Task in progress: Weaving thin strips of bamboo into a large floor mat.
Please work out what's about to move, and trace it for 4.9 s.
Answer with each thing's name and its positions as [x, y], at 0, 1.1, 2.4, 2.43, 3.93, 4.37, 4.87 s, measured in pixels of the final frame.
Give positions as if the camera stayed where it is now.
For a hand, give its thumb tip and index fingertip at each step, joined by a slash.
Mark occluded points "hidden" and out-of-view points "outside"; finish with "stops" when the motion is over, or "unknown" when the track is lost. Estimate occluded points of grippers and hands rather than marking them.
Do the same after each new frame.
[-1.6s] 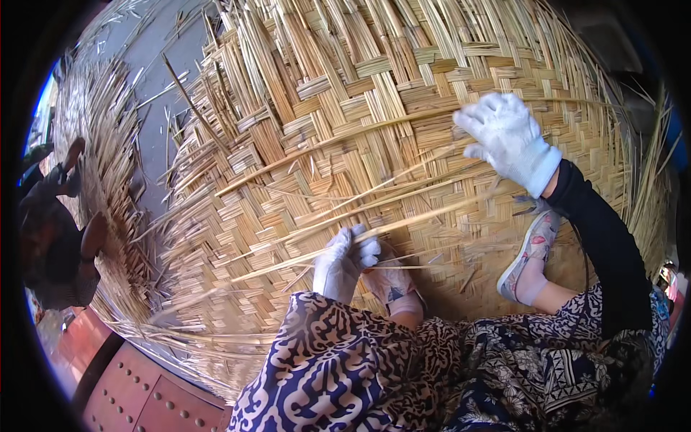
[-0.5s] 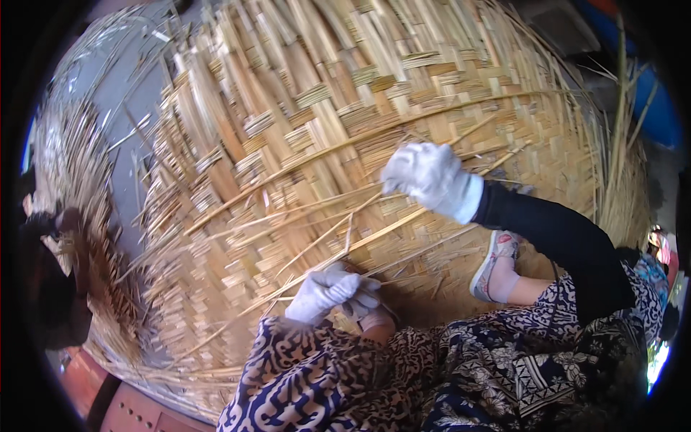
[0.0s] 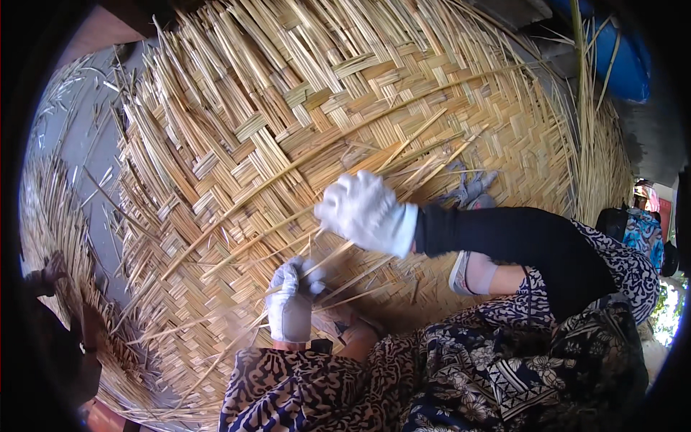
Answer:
long flat bamboo strip: [340, 252] [340, 292] [313, 253] [308, 258] [247, 262] [250, 264] [251, 267]
thin bamboo strip: [315, 234] [235, 307] [252, 321] [248, 326] [253, 404] [263, 409] hidden
left hand: [286, 269]/[299, 260] [277, 282]/[285, 275] [291, 262]/[314, 247] [292, 263]/[313, 248] [262, 404]/[261, 401] [266, 408]/[265, 406] [255, 395]/[261, 396]
right hand: [334, 223]/[334, 217] [340, 274]/[332, 267] [322, 246]/[312, 243] [316, 255]/[304, 252] [269, 253]/[264, 247] [267, 254]/[264, 251] [268, 259]/[265, 254]

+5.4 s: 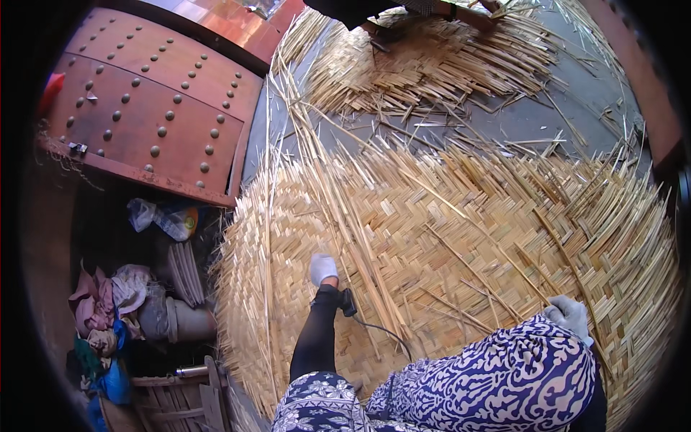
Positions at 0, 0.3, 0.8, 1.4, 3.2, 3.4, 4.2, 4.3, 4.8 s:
long flat bamboo strip: [540, 295] [549, 300] [581, 254] [589, 273] [628, 328] [624, 338] [646, 333] [647, 329] [647, 346]
left hand: [328, 256]/[328, 259] [451, 234]/[455, 204] [493, 216]/[496, 204] [611, 178]/[633, 214] [609, 215]/[613, 220] [612, 230]/[614, 233] [631, 229]/[634, 232] [634, 240]/[635, 243] [628, 263]/[629, 262]
right hand: [550, 309]/[548, 306] [557, 311]/[557, 306] [657, 294]/[661, 277] [543, 328]/[543, 276] unknown

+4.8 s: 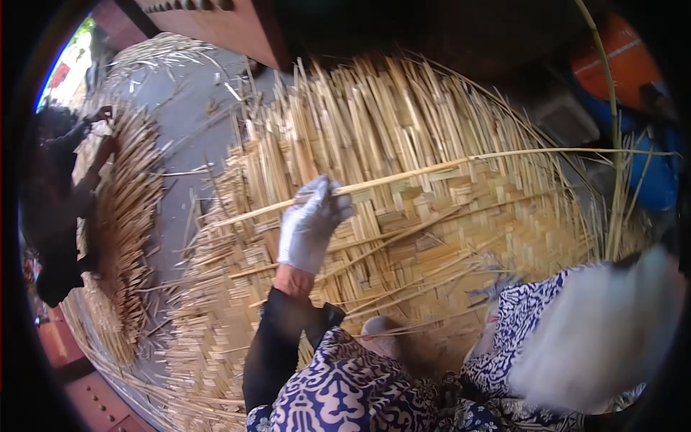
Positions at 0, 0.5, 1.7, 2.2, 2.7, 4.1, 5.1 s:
long flat bamboo strip: [448, 164] [385, 197] [407, 194] [404, 204] [417, 201] [409, 209] [419, 209]
left hand: [317, 191]/[324, 179] [346, 192]/[346, 181] [325, 192]/[328, 193] [324, 200]/[325, 201] [340, 204]/[337, 202] [375, 214]/[362, 197] [347, 213]/[344, 206]
right hand: [500, 413]/[496, 390] [394, 211]/[383, 188] [371, 200]/[373, 192] [377, 208]/[377, 209] [386, 213]/[392, 201] [352, 206]/[350, 198] [385, 216]/[390, 201]

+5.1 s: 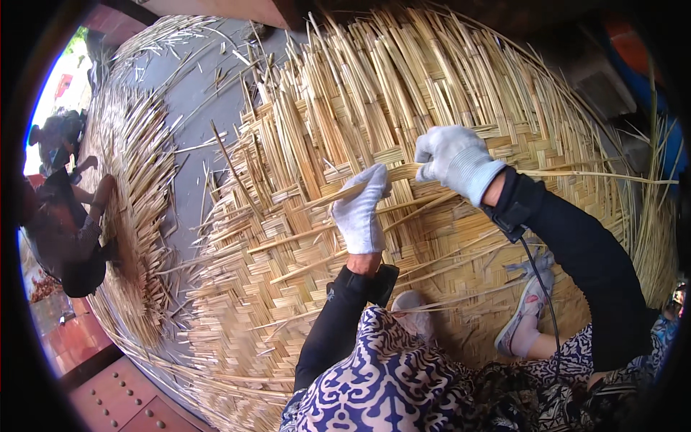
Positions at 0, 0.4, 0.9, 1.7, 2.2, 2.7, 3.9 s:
long flat bamboo strip: [459, 170] [461, 164] [465, 145] [487, 109] [456, 89] [446, 94] [437, 95]
left hand: [378, 173]/[374, 166] [359, 170]/[362, 166] [311, 162]/[317, 158] [373, 114]/[355, 117] [368, 116]/[355, 124] [347, 83]/[362, 94] [324, 96]/[315, 95]
right hand: [421, 177]/[426, 160] [422, 171]/[430, 159] [451, 153]/[461, 144] [473, 100]/[484, 113] [441, 80]/[442, 87] [425, 83]/[425, 89] [462, 107]/[467, 111]

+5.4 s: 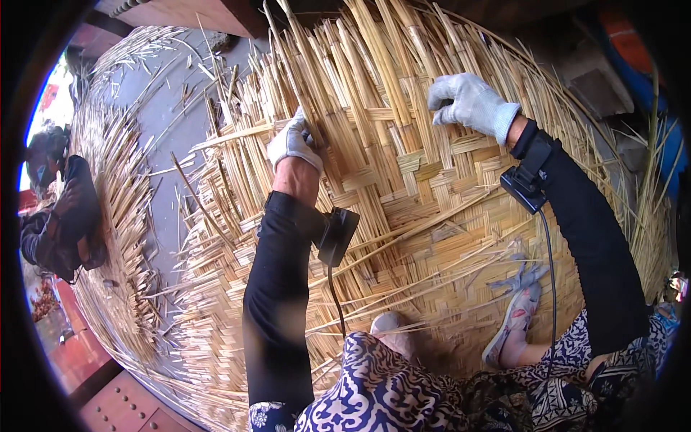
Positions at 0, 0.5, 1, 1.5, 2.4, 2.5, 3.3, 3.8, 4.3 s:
long flat bamboo strip: [416, 112] [423, 113] [427, 125] [396, 149] [362, 159] stops
left hand: [296, 108]/[299, 115] [298, 114]/[293, 111] [299, 149]/[291, 159] [291, 171]/[281, 174] [268, 146]/[269, 158] [270, 144]/[272, 156] [271, 146]/[275, 147] [234, 156]/[240, 142] [259, 179]/[251, 176]
right hand: [436, 119]/[435, 106] [432, 112]/[435, 109] [439, 118]/[451, 118] [439, 136]/[447, 131] [293, 154]/[312, 144] [292, 157]/[311, 146] [292, 161]/[313, 154] [301, 171]/[301, 162] [311, 157]/[307, 150]

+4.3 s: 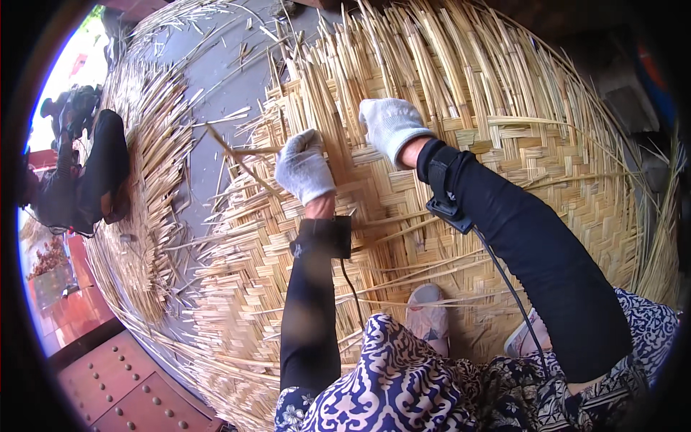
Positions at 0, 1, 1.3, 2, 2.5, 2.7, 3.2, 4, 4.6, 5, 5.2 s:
long flat bamboo strip: [423, 127] [363, 155] stops
left hand: [315, 137]/[307, 133] [290, 151]/[280, 143] [287, 155]/[280, 150] [277, 164]/[269, 161] [268, 157]/[257, 154] [252, 169]/[242, 168] [261, 175]/[250, 171] [288, 162]/[276, 147] [317, 171]/[312, 165] [332, 181]/[328, 169] [325, 176]/[318, 165]
right hand: [371, 123]/[367, 116] [292, 151]/[306, 146] [296, 154]/[298, 152] [378, 164]/[368, 141] [379, 166]/[369, 140] [371, 170]/[360, 140] [367, 178]/[361, 147] [431, 200]/[415, 161] [579, 176]/[562, 131] [581, 235]/[573, 209] [557, 248]/[555, 238]

